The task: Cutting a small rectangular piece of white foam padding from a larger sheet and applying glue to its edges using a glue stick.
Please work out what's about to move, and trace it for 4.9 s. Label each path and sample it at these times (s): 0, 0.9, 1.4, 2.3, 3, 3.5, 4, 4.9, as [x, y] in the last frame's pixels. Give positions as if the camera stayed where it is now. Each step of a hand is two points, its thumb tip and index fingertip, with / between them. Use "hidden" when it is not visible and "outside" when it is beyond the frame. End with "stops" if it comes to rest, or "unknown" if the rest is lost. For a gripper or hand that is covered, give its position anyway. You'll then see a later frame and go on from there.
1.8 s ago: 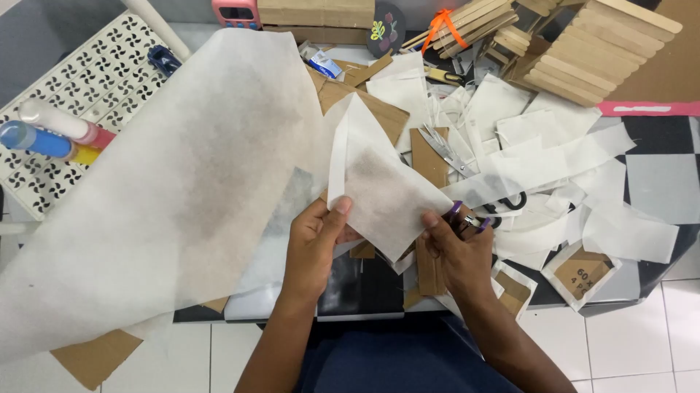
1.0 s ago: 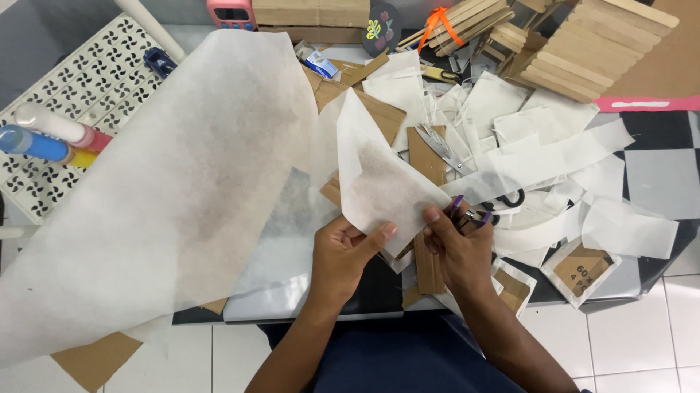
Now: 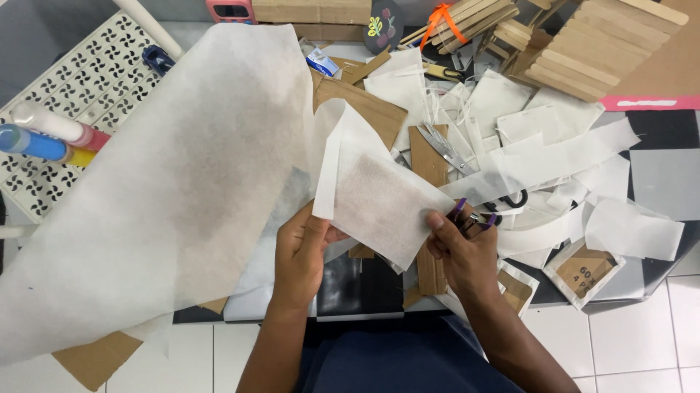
large white foam sheet: [188, 189] [192, 191] [190, 190] [189, 190] [189, 189] [187, 190] [191, 191] [208, 195]
small white foam-covered rectangle: [383, 207] [389, 203] [377, 199] [379, 203] [380, 206] [379, 205] [365, 183] [356, 200]
small purple stapler: [474, 216] [471, 214] [431, 232] [416, 233] [414, 236] [409, 234] [431, 233] [426, 243]
left hand: [318, 208]/[348, 205] [402, 236]/[388, 229] [386, 227]/[374, 223] [394, 235]/[383, 225] [389, 242]/[377, 225] [392, 235]/[375, 215] [346, 208]/[345, 209] [337, 189]/[345, 187]
right hand: [429, 212]/[435, 223] [430, 211]/[434, 221] [442, 228]/[413, 220] [418, 235]/[406, 210] [417, 238]/[408, 211] [410, 232]/[402, 220] [416, 238]/[425, 212] [402, 258]/[415, 218]

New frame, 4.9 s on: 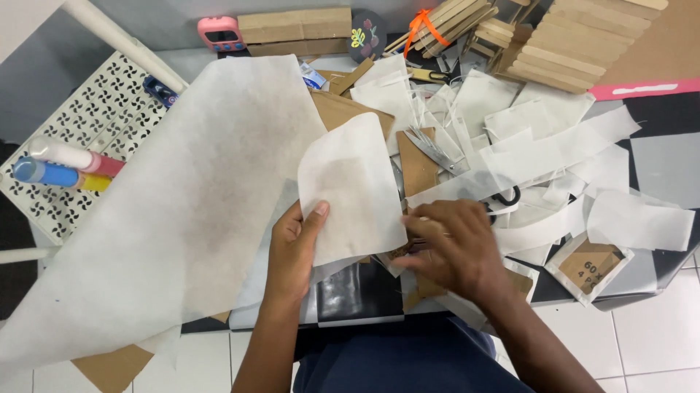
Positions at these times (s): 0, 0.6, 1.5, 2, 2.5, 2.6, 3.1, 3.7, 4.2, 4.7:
large white foam sheet: [202, 210] [198, 208] [196, 201] [193, 187] [193, 189] [191, 192] [185, 203] [186, 198] stops
small white foam-covered rectangle: [345, 207] [334, 208] [332, 200] [326, 176] [335, 187] [331, 193] [324, 208] [329, 213] [325, 208] [325, 207]
small purple stapler: [418, 247] [439, 242] stops
black-handled scissors: [464, 177] [460, 186] [506, 223] [444, 269] [419, 254] [418, 254] [418, 287] [412, 263] [404, 264] [396, 261]
left hand: [324, 198]/[335, 196] [304, 203]/[323, 192] [300, 191]/[318, 187] [293, 167]/[314, 163] [300, 183]/[321, 173] [295, 188]/[319, 183] [287, 209]/[315, 211] [295, 211]/[320, 202] [293, 208]/[316, 223] [293, 207]/[318, 205]
right hand: [393, 262]/[403, 223] [478, 219]/[487, 186] [517, 280]/[490, 238] [501, 313]/[430, 302] [444, 297]/[396, 273] [442, 294]/[397, 270] [471, 352]/[398, 309] [451, 309]/[393, 282] [454, 324]/[382, 287] [425, 316]/[377, 284]

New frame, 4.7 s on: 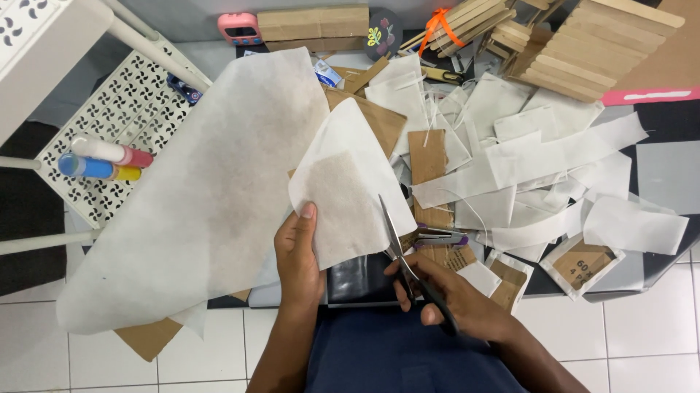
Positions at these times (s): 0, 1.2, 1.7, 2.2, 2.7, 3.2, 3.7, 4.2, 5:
left hand: [309, 206]/[331, 203] [305, 206]/[323, 195] [308, 206]/[321, 233] [304, 207]/[326, 207] [304, 208]/[324, 200] [352, 224]/[323, 189] [352, 222]/[321, 190] [353, 222]/[322, 191] [356, 225]/[326, 195]
right hand: [425, 312]/[384, 277] [420, 309]/[380, 276] [438, 317]/[378, 276] [421, 319]/[380, 273] [431, 319]/[380, 274] [417, 317]/[380, 274] [428, 324]/[378, 274] [416, 315]/[381, 274] [410, 307]/[383, 270]

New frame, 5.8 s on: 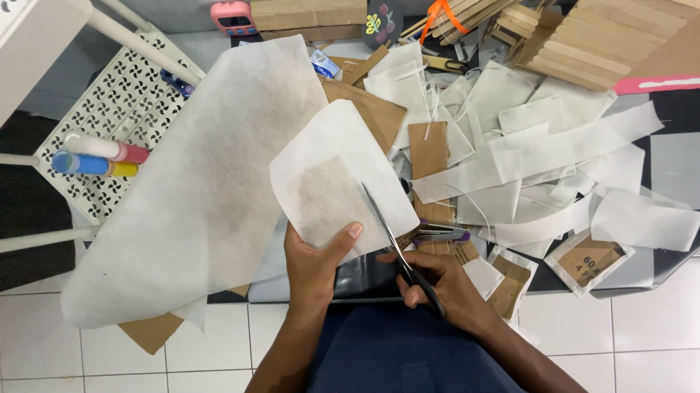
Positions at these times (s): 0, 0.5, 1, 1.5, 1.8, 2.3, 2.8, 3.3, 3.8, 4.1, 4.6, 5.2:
small white foam-covered rectangle: [336, 206] [339, 205] [349, 208] [355, 209] [357, 211] [360, 216] [360, 219] [359, 227] [334, 256] [333, 269] [342, 272] [343, 271]
black-handled scissors: [397, 249] [398, 245] [400, 235] [401, 229] [402, 227] [401, 224] [403, 226] [403, 227] [453, 255] [471, 242] [444, 224] [444, 216]
left hand: [357, 224]/[327, 194] [360, 224]/[332, 192] [370, 228]/[340, 196] [375, 228]/[347, 199] [376, 232]/[349, 199] [380, 240]/[353, 206] [356, 213]/[353, 205] [340, 200]/[340, 210] [324, 225]/[330, 225] [327, 236]/[335, 235] [338, 241]/[347, 242] [338, 239]/[348, 237]
right hand: [405, 294]/[380, 260] [414, 294]/[382, 260] [416, 282]/[392, 270] [403, 279]/[386, 251] [408, 274]/[387, 242] [404, 273]/[389, 241] [407, 271]/[394, 240] [408, 272]/[394, 241] [474, 294]/[441, 277] [479, 273]/[445, 256] [478, 275]/[435, 244] [488, 262]/[444, 229]

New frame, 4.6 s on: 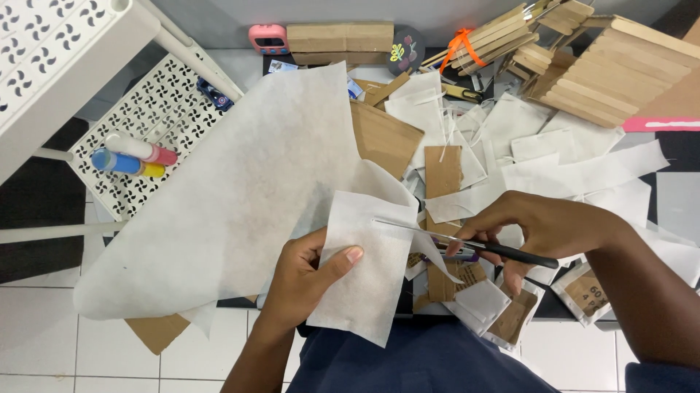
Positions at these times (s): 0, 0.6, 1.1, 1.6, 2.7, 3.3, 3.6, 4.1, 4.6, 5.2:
small white foam-covered rectangle: [359, 281] [359, 280] [363, 280] [372, 281] [378, 287] [381, 296] [381, 299] [353, 240] [337, 235] [316, 241]
black-handled scissors: [459, 241] [459, 234] [456, 234] [451, 232] [440, 235] [432, 241] [431, 244] [462, 181] [475, 177] [471, 175]
left hand: [358, 251]/[365, 253] [358, 249]/[366, 248] [363, 249]/[372, 245] [369, 250]/[376, 249] [377, 258]/[386, 257] [383, 267]/[390, 267] [383, 269]/[393, 265] [339, 223]/[345, 219] [319, 232]/[320, 218] [296, 247]/[299, 229]
right hand: [492, 292]/[450, 261] [501, 281]/[458, 246] [496, 280]/[453, 248] [488, 279]/[446, 248] [475, 282]/[433, 246] [470, 287]/[429, 255] [465, 292]/[423, 255] [473, 216]/[465, 188] [467, 202]/[503, 180] [473, 197]/[482, 180]

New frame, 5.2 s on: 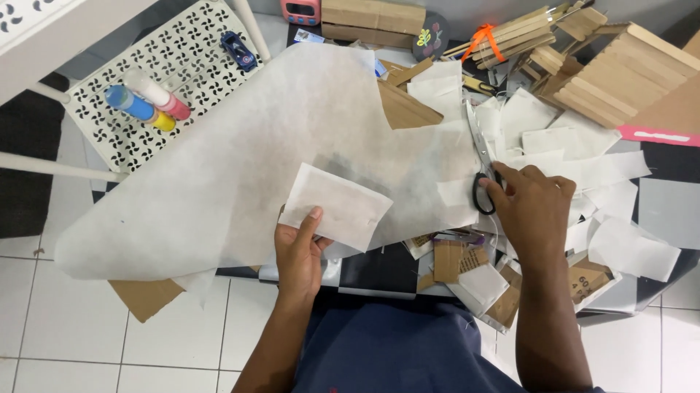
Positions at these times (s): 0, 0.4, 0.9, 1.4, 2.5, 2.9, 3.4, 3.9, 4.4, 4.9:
small white foam-covered rectangle: [336, 207] [352, 212] [381, 217] [340, 160] [340, 170] [346, 173] [346, 179] [388, 188] [403, 144] [397, 122]
small purple stapler: [459, 236] [459, 236] [459, 236] hidden [451, 236] [460, 231] [477, 248] [462, 219] [455, 176] [449, 157]
left hand: [317, 210]/[317, 194] [334, 208]/[325, 197] [359, 222]/[355, 208] [326, 185]/[318, 182] [344, 201]/[330, 192] [348, 204]/[333, 197] [348, 211]/[336, 199] [387, 219]/[367, 213] [408, 173]/[395, 166] [406, 154]/[390, 147]
right hand: [486, 180]/[493, 167] [386, 231]/[393, 208] [418, 203]/[420, 214] [407, 218]/[413, 172] [443, 249]/[456, 227] [456, 241]/[457, 221] [493, 260]/[469, 224] [418, 224]/[425, 200] [422, 176]/[424, 172] [419, 149]/[420, 143]

